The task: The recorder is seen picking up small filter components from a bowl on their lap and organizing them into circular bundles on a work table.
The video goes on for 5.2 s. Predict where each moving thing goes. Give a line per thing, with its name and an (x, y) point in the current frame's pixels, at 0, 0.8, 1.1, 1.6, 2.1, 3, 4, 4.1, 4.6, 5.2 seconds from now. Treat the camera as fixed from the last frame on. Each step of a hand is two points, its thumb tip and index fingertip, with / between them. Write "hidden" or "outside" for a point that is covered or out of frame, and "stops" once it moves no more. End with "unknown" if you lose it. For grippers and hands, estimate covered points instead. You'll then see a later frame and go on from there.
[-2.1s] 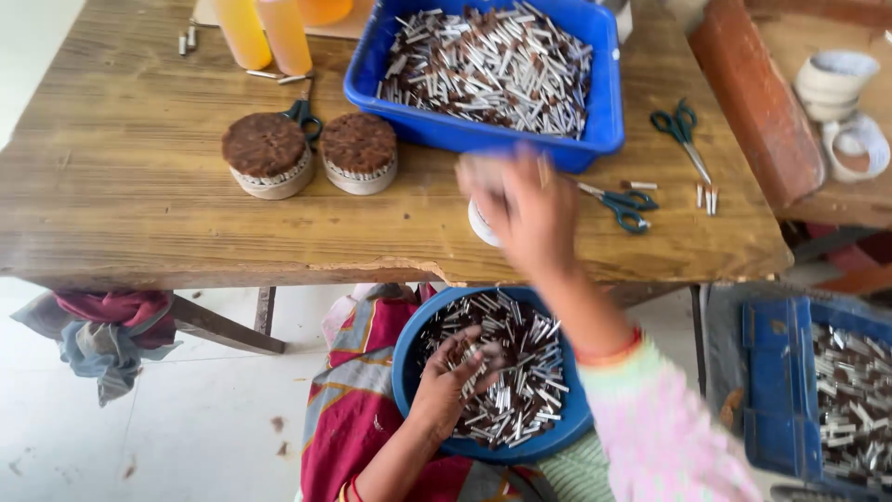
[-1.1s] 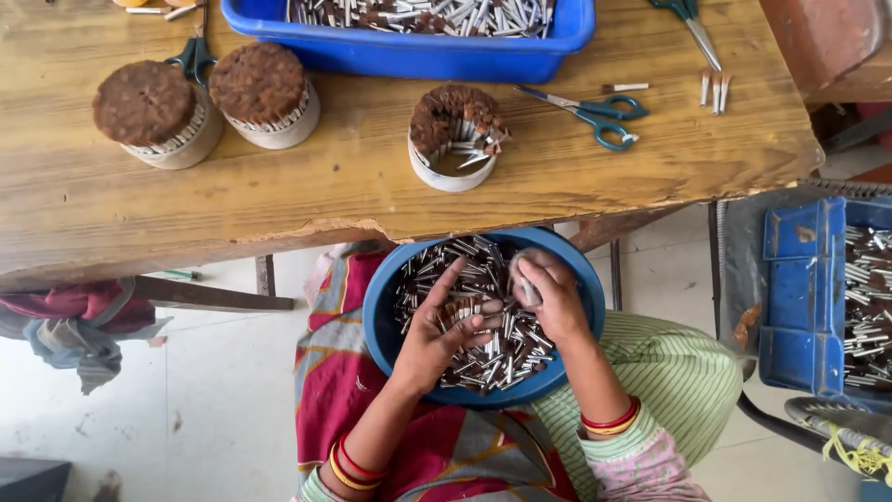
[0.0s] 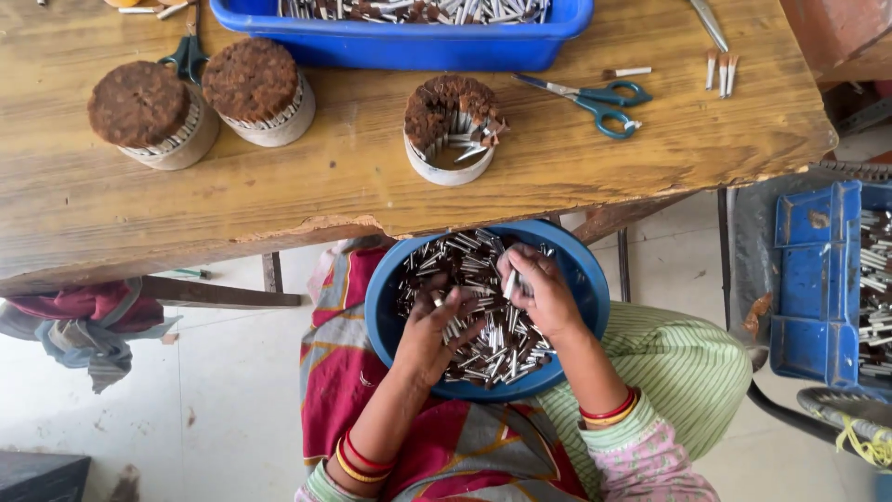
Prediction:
partly filled white ring holder: (450, 135) (450, 135) (450, 135) (450, 135) (450, 135) (450, 135) (455, 123) (454, 126) (503, 114) (503, 114)
left hand: (459, 303)/(451, 276) (479, 317)/(461, 263) (485, 324)/(463, 264) (481, 321)/(454, 260) (466, 313)/(456, 277) (468, 314)/(447, 268) (371, 84)/(380, 50) (385, 129)/(387, 96) (459, 228)/(408, 134) (491, 296)/(440, 235)
right hand: (517, 255)/(511, 270) (486, 292)/(481, 296) (478, 290)/(475, 290) (482, 306)/(476, 302) (498, 282)/(491, 294) (500, 275)/(495, 278) (411, 117)/(454, 122) (411, 126)/(450, 106) (454, 175)/(473, 170) (499, 323)/(458, 290)

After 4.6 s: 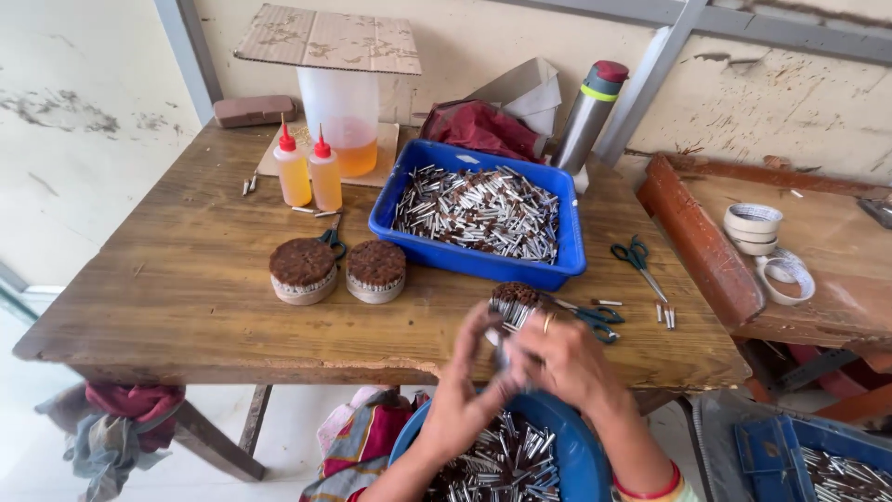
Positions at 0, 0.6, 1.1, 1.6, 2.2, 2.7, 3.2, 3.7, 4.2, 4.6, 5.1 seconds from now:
left hand: (514, 379)/(485, 311) (512, 464)/(470, 400) unknown
right hand: (512, 343)/(523, 342) (529, 478)/(490, 447) (515, 395)/(506, 368) outside/(500, 439) (534, 478)/(531, 458) (540, 452)/(535, 449) (535, 456)/(531, 458) (546, 447)/(539, 446) (536, 447)/(532, 446) (537, 448)/(534, 448) (537, 452)/(531, 453)

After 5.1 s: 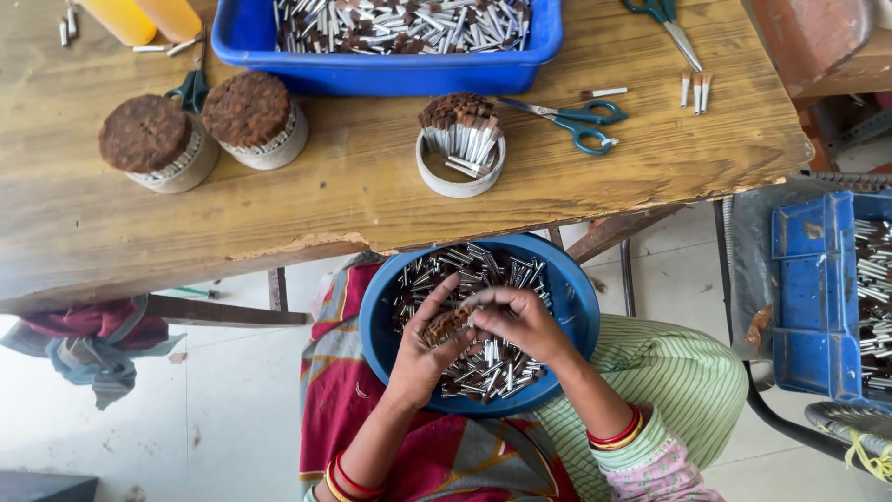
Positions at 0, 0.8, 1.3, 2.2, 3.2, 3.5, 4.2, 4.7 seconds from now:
bunch of white brown-tipped filter pieces: (449, 325) (446, 330) (440, 328) (436, 326) (428, 324) (440, 335) (424, 340) (427, 333)
single white brown-tipped filter piece: hidden hidden hidden hidden hidden (154, 152) (72, 178) (72, 178)
left hand: (469, 334)/(454, 276) (471, 338)/(461, 282) (470, 333)/(460, 283) (419, 296)/(437, 276) (443, 308)/(444, 289) (450, 327)/(448, 302) (447, 345)/(432, 286) (452, 337)/(441, 287)
right hand: (488, 301)/(482, 303) (486, 300)/(480, 304) (498, 298)/(493, 306) (471, 311)/(471, 315) (373, 340)/(379, 332) (194, 230)/(194, 199) (480, 302)/(476, 305) (457, 329)/(459, 333)

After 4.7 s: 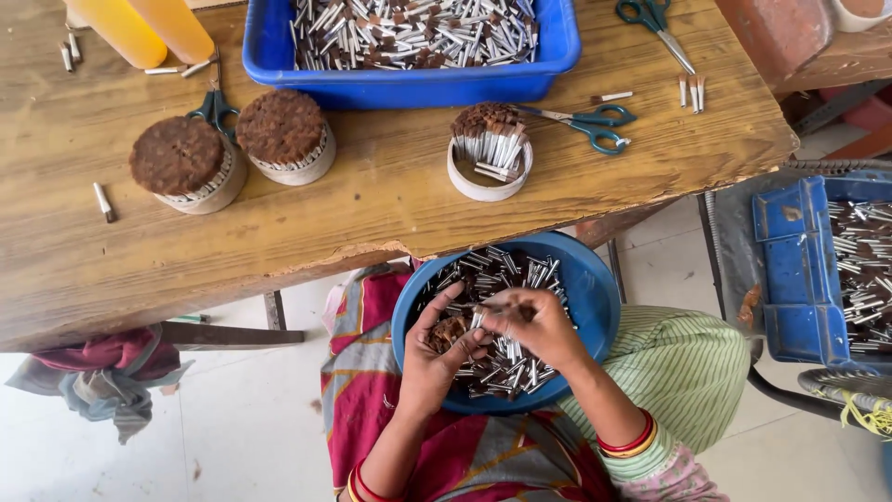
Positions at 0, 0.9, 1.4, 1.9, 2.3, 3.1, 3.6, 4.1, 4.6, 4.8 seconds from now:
bunch of white brown-tipped filter pieces: (454, 332) (463, 332) (452, 339) (459, 330) (460, 331) (444, 335) (405, 333) (422, 333) (439, 329) (440, 326)
left hand: (480, 333)/(463, 286) (459, 300)/(463, 293) (474, 340)/(448, 282) (486, 336)/(461, 282) (485, 333)/(461, 277) (461, 326)/(456, 294) (423, 331)/(414, 301) (432, 324)/(428, 295) (460, 331)/(439, 279) (460, 331)/(437, 275)
right hand: (483, 326)/(485, 329) (361, 79)/outside (473, 348)/(439, 330) (503, 297)/(495, 299) (507, 298)/(500, 301) (514, 284)/(508, 292) (480, 321)/(486, 311) (480, 171)/(490, 163) (485, 292)/(479, 299) (491, 285)/(486, 291)

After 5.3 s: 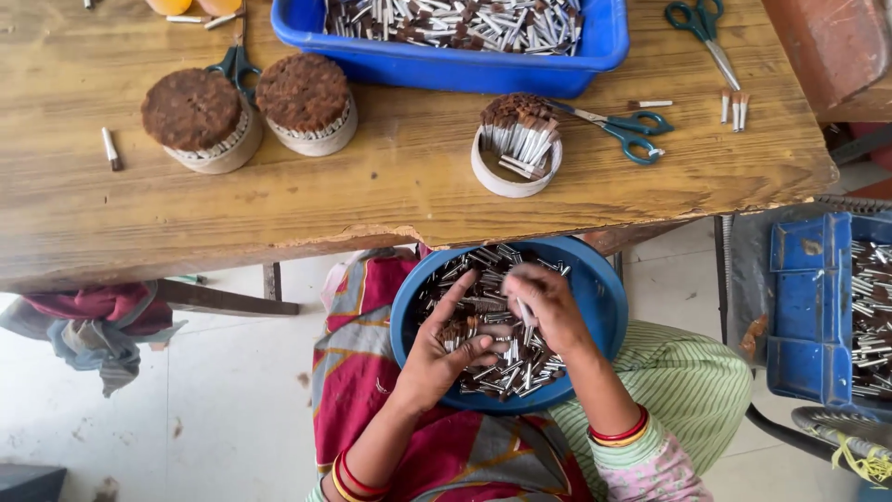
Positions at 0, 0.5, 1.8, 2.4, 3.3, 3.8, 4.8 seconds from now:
bunch of white brown-tipped filter pieces: (461, 333) (464, 328) (462, 333) (460, 334) (504, 313) (502, 314) (460, 330)
left hand: (487, 339)/(470, 275) (482, 333)/(473, 287) (487, 338)/(464, 273) (483, 334)/(465, 283) (482, 322)/(479, 304) (465, 314)/(475, 314) (459, 322)/(458, 299)
right hand: (503, 296)/(501, 301) (505, 300)/(489, 308) (490, 314)/(483, 314) (481, 309)/(478, 311) (533, 280)/(493, 266) (537, 279)/(497, 265) (500, 104)/(498, 63)

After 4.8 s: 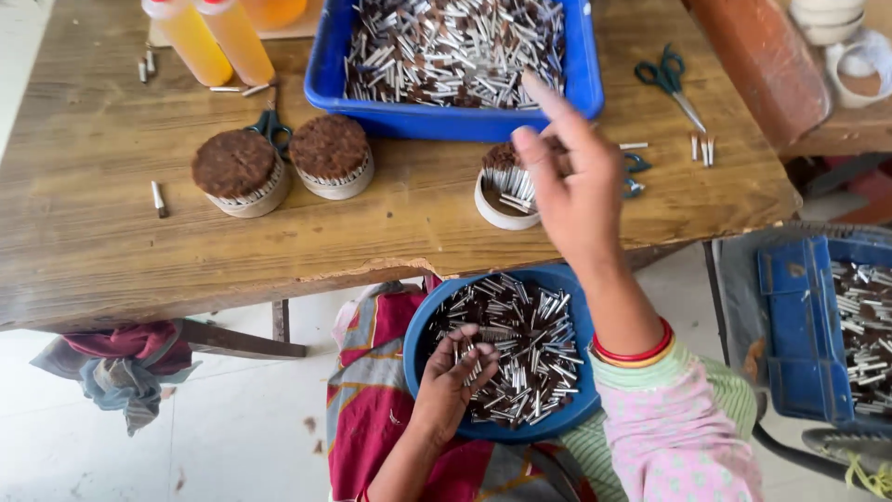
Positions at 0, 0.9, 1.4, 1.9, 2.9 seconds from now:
left hand: (470, 354)/(470, 332) (492, 366)/(477, 312) (481, 359)/(471, 329) (500, 368)/(488, 319) (479, 361)/(461, 309)
right hand: (514, 158)/(512, 127) (518, 329)/(512, 332) (513, 330)/(507, 335) (506, 359)/(501, 351) (496, 305)/(492, 298)

